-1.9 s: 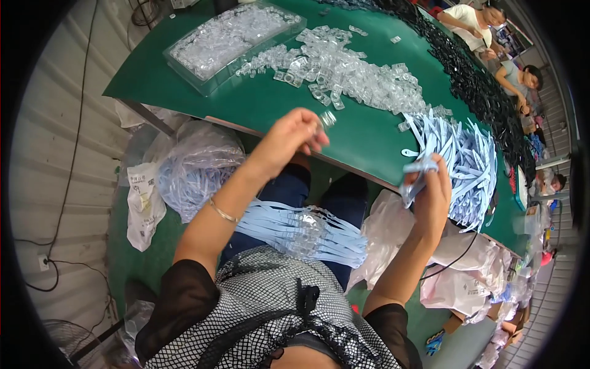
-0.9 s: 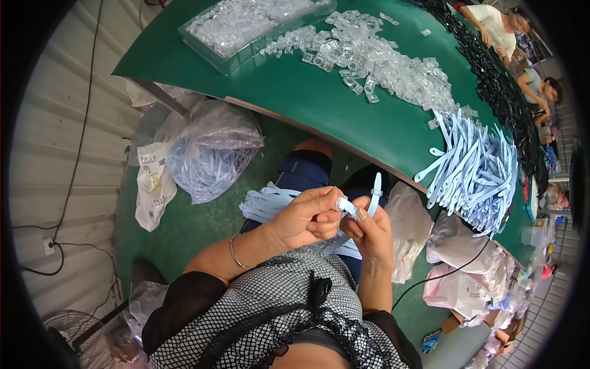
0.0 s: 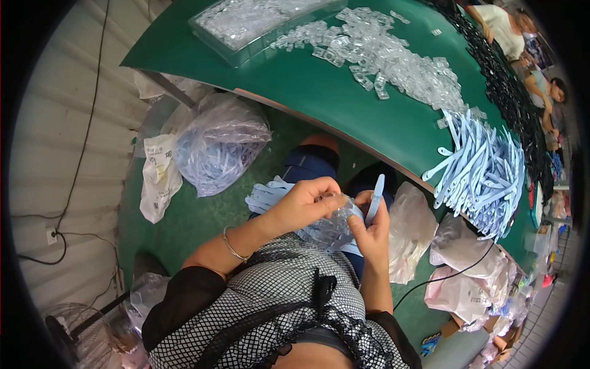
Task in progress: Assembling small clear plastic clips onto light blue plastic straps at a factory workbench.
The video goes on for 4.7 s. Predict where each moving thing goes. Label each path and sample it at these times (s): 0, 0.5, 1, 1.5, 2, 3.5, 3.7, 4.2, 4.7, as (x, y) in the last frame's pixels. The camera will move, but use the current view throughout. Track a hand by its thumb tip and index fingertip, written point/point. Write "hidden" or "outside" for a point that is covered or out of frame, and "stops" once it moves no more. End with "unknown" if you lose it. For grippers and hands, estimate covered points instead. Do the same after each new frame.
clear plastic clip: (340, 202) (340, 209) (330, 219) (326, 222) (326, 209) (341, 210) (323, 190) (339, 192) (341, 207)
light blue plastic strap: (355, 212) (352, 208) (342, 219) (338, 224) (333, 209) (360, 216) (339, 213) hidden hidden
light blue plastic strap: (374, 207) (377, 206) (371, 218) (369, 224) (346, 210) (354, 236) (359, 243) (354, 215) (360, 208)
left hand: (342, 198)/(341, 203) (337, 205)/(341, 200) (332, 209)/(336, 213) (326, 219)/(321, 217) (329, 234)/(326, 220) (331, 205)/(338, 203) (324, 181)/(331, 185) (349, 202)/(347, 202) (346, 209)/(348, 209)
right hand: (358, 205)/(356, 202) (359, 213)/(352, 211) (334, 225)/(341, 211) (328, 228)/(335, 214) (333, 221)/(332, 227) (348, 226)/(361, 210) (353, 219)/(352, 207) (348, 218)/(357, 205) (369, 210)/(357, 205)

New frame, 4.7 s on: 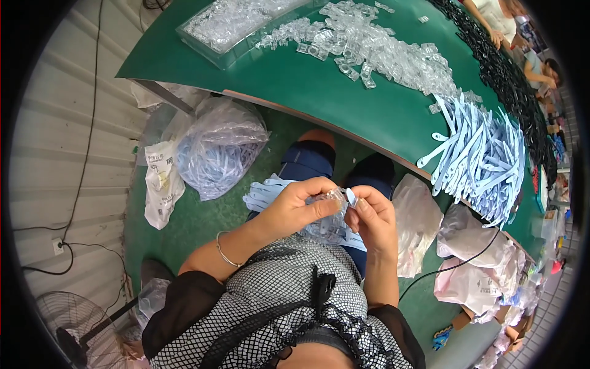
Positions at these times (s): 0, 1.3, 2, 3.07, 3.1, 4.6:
clear plastic clip: (330, 197) (332, 201) (321, 218) (334, 219) (336, 219) (342, 218)
light blue plastic strap: (351, 198) (341, 200) (337, 216) (349, 224) (352, 223) (363, 219)
left hand: (334, 198)/(339, 200) (328, 204)/(325, 206) (329, 207)/(325, 211) (334, 219)/(331, 214) (334, 220)/(332, 213) (335, 221)/(338, 227)
right hand: (361, 199)/(348, 195) (337, 210)/(340, 210) (333, 224)/(340, 208) (332, 225)/(344, 209) (333, 223)/(345, 208) (356, 226)/(361, 211)

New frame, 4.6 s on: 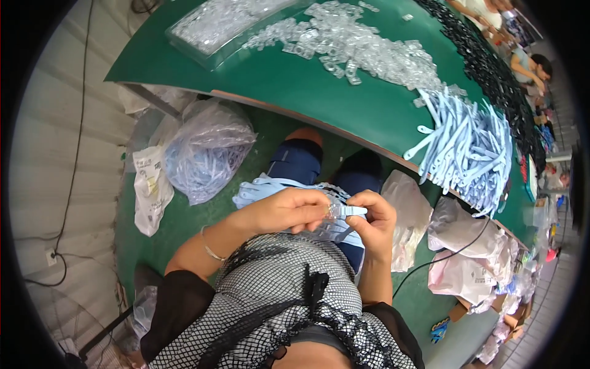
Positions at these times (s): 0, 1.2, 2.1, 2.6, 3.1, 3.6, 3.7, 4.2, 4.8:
clear plastic clip: hidden (353, 76) (354, 108) (349, 172) (339, 193) (339, 200) (337, 202) (325, 209) (315, 217)
light blue plastic strap: hidden (465, 122) (476, 114) (383, 171) (342, 211) (350, 203) (344, 205) (337, 210) (328, 214)
light blue plastic strap: hidden hidden (484, 114) (390, 168) (356, 194) (368, 189) (368, 194) (368, 184) (361, 200)
light blue plastic strap: hidden hidden (487, 111) (394, 173) (378, 207) (377, 209) (378, 209) (368, 204) (360, 211)
left hand: (325, 214)/(328, 221) (357, 89)/(355, 83) (356, 84)/(367, 90) (343, 165)/(348, 170) (329, 180)/(337, 194) (331, 194)/(336, 200) (334, 200)/(333, 199) (326, 204)/(331, 201) (324, 207)/(320, 209)
right hand: (346, 219)/(351, 204) (457, 122)/(461, 122) (484, 106)/(473, 100) (395, 164)/(384, 156) (345, 211)/(345, 195) (344, 207)/(347, 195) (345, 209)/(351, 194) (361, 198)/(344, 199) (330, 219)/(331, 204)

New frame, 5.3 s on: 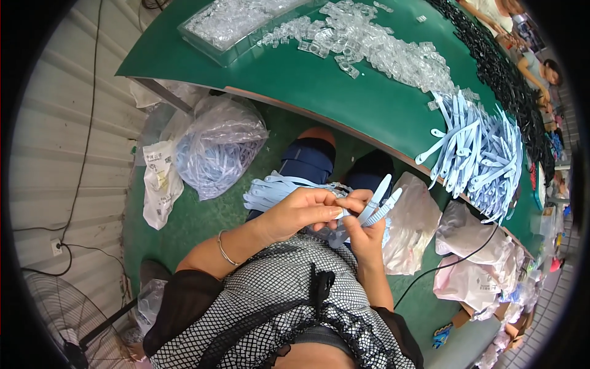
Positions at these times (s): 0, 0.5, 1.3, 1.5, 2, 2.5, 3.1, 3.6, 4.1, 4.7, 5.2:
clear plastic clip: (332, 216) (334, 208) (339, 212) (340, 212) (333, 198) (333, 180) (343, 208) (334, 203) (334, 212) (326, 220) (334, 217)
light blue plastic strap: (343, 214) (345, 210) (353, 217) (354, 213) (354, 204) (335, 214) hidden hidden hidden hidden hidden
light blue plastic strap: (373, 202) (359, 198) (381, 203) (383, 202) (384, 199) (368, 193) (349, 211) (352, 212) (350, 213) (339, 216) (343, 216)
light blue plastic strap: (382, 210) (372, 202) (383, 207) (386, 206) (389, 203) (386, 200) (369, 199) (373, 203) (378, 202) (373, 207) (373, 207)
left hand: (336, 210)/(341, 214) (337, 220)/(336, 216) (345, 212)/(340, 225) (340, 211)/(340, 222) (325, 192)/(330, 187) (330, 183)/(337, 187) (340, 207)/(340, 215) (336, 206)/(332, 200) (337, 212)/(343, 207) (333, 210)/(329, 215) (336, 214)/(330, 215)
right hand: (344, 215)/(343, 203) (347, 214)/(345, 223) (343, 228)/(347, 211) (344, 223)/(349, 205) (342, 212)/(350, 197) (367, 205)/(354, 197) (354, 209)/(347, 217) (344, 212)/(348, 203) (349, 212)/(350, 206) (343, 221)/(342, 207) (337, 221)/(339, 208)

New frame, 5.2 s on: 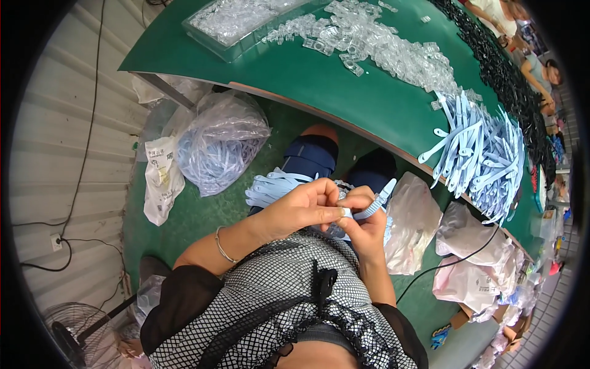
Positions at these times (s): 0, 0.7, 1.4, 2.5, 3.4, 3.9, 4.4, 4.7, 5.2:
clear plastic clip: (336, 214) (326, 219) (347, 219) (324, 222) hidden hidden hidden hidden hidden
light blue plastic strap: (346, 213) (340, 220) (366, 214) (367, 234) hidden hidden hidden hidden hidden
light blue plastic strap: (375, 205) (380, 212) (394, 217) (427, 213) (503, 156) (405, 191) (389, 199) (388, 202) (395, 205)
clear plastic clip: hidden hidden hidden (355, 67) (354, 70) (364, 132) (350, 183) (351, 190) (346, 194)
light blue plastic strap: hidden hidden hidden hidden (511, 142) (399, 175) (361, 195) (359, 198) (361, 205)
left hand: (338, 211)/(333, 212) (342, 233)/(339, 229) (354, 215)/(347, 227) (281, 219)/(286, 205) (349, 71)/(354, 63) (363, 136)/(362, 135) (342, 172)/(350, 186) (342, 177)/(349, 192) (345, 194)/(347, 188)
right hand: (340, 218)/(341, 205) (350, 223)/(347, 231) (348, 227)/(358, 206) (409, 208)/(396, 211) (514, 140)/(506, 128) (406, 176)/(392, 165) (361, 201)/(358, 188) (356, 204)/(356, 190) (371, 205)/(370, 206)

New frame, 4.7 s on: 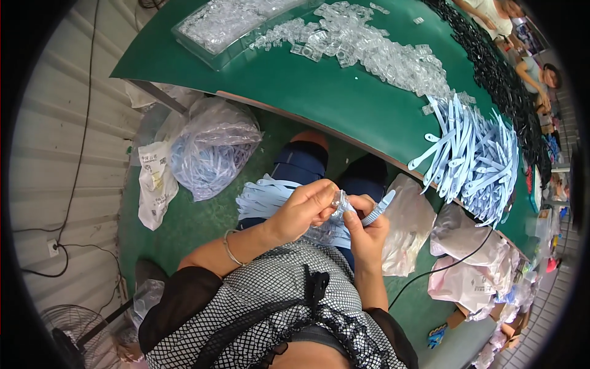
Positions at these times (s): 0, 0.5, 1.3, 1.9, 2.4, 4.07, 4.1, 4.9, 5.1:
light blue plastic strap: (377, 211) (383, 215) (373, 216) (361, 215) (362, 220) (341, 207) (337, 202) (339, 216) (341, 217)
clear plastic clip: (338, 200) (333, 204) (332, 216) (313, 216) (317, 234) (325, 186) (327, 188) (333, 210) (333, 216)
light blue plastic strap: (348, 208) (349, 214) (341, 215) (325, 217) (328, 235) hidden hidden hidden hidden
left hand: (329, 187)/(338, 201) (333, 203)/(336, 197) (333, 213)/(328, 212) (330, 229)/(329, 213) (319, 229)/(318, 237) (325, 189)/(329, 192) (333, 195)/(334, 197) (321, 206)/(324, 218) (325, 214)/(327, 226)
right hand: (344, 213)/(345, 199) (360, 214)/(358, 215) (332, 220)/(341, 206) (334, 219)/(336, 230) (344, 233)/(341, 250) (339, 209)/(339, 194) (337, 210)/(339, 194) (347, 215)/(337, 218) (351, 214)/(341, 217)

